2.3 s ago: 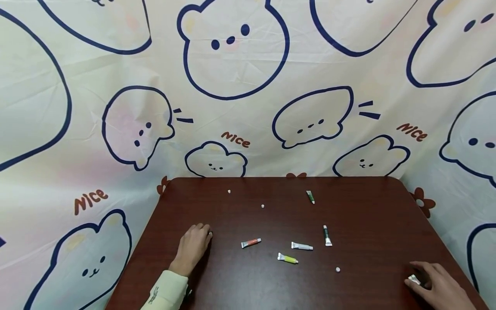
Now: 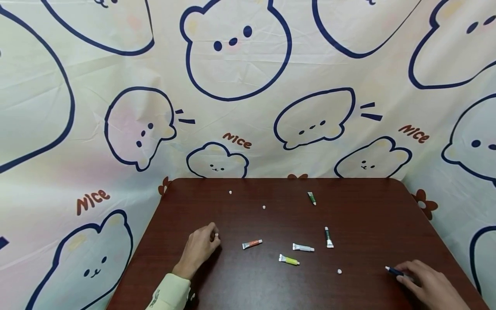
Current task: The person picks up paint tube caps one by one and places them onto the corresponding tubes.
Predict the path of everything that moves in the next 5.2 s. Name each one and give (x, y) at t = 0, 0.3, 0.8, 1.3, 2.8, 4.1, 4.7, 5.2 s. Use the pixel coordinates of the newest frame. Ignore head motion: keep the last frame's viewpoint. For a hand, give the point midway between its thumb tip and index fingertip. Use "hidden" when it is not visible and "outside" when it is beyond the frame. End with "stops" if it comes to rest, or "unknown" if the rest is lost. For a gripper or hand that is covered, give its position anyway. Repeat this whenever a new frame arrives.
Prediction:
dark blue paint tube: (397, 273) (388, 267) (373, 260) (357, 255) (331, 252) (307, 254) (300, 255) (297, 257)
small white cap: (217, 235) (221, 233) (227, 235) (232, 237) (260, 242) (281, 254) (288, 255) (288, 257)
left hand: (213, 238) (217, 236) (223, 236) (229, 238) (254, 247) (276, 255) (282, 256) (283, 258)
right hand: (390, 277) (381, 269) (366, 263) (351, 259) (324, 253) (302, 256) (296, 258) (292, 259)

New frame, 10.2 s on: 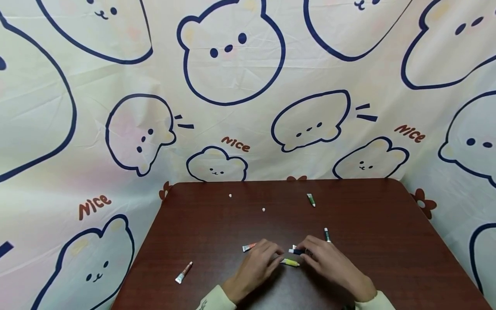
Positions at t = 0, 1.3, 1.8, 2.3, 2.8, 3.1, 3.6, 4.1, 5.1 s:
dark blue paint tube: (299, 251) (328, 238) (342, 239) (350, 239) (356, 243) (358, 245) (362, 247) (365, 248) (370, 250)
small white cap: (291, 251) (321, 236) (334, 236) (344, 236) (351, 239) (354, 240) (357, 243) (361, 244) (362, 244)
left hand: (278, 257) (243, 250) (226, 251) (211, 253) (196, 257) (190, 260) (183, 265) stops
right hand: (294, 254) (323, 241) (336, 242) (346, 242) (353, 245) (356, 248) (360, 252) (363, 253) (364, 254)

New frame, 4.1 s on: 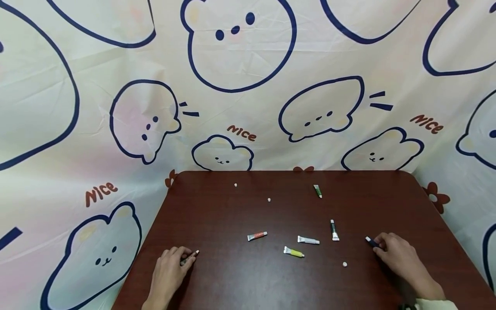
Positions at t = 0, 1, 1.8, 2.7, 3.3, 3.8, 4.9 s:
brown paint tube: (189, 257) (191, 256) (199, 252) (210, 249) (217, 249) (227, 250) (245, 249)
small white cap: (345, 264) (345, 264) (345, 264) (345, 264) (343, 262) (341, 258) (334, 250)
left hand: (188, 257) (189, 256) (197, 251) (208, 247) (215, 247) (226, 247) (243, 247)
right hand: (370, 247) (371, 248) (355, 259) (340, 263) (337, 263) (336, 259) (328, 251)

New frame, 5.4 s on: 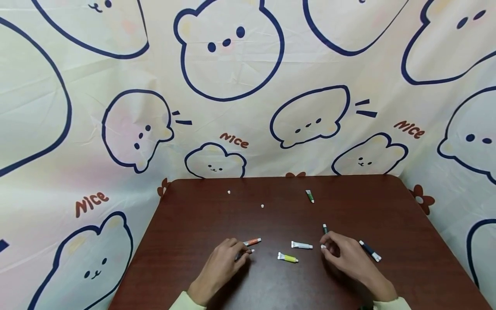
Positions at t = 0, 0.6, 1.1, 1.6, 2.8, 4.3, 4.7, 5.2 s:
brown paint tube: (243, 254) (251, 254) (259, 254) (269, 256) (280, 258) stops
small white cap: (322, 247) (318, 245) (312, 246) (306, 249) (290, 257) stops
left hand: (243, 253) (250, 253) (259, 254) (265, 255) (276, 259) stops
right hand: (317, 248) (311, 248) (305, 248) (300, 251) (284, 258) stops

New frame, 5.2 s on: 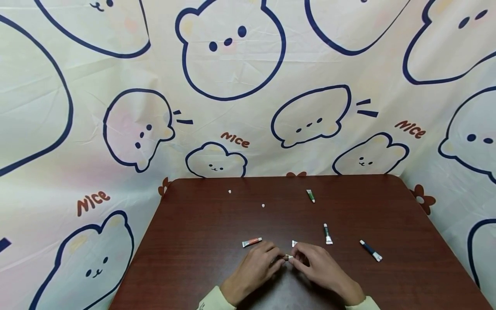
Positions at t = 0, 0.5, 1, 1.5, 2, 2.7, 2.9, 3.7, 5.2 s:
brown paint tube: (281, 257) (282, 257) (282, 257) (280, 254) (266, 247) (242, 235) (238, 235) (231, 236) (230, 236)
small white cap: (290, 257) (290, 257) (291, 257) (289, 253) (274, 246) (249, 231) (244, 231) (237, 231) (236, 230)
left hand: (279, 259) (280, 258) (281, 259) (278, 255) (263, 247) (239, 235) (235, 234) (228, 235) (224, 214)
right hand: (285, 260) (284, 260) (285, 259) (286, 255) (295, 241) (299, 225) (299, 220) (305, 204) (309, 197)

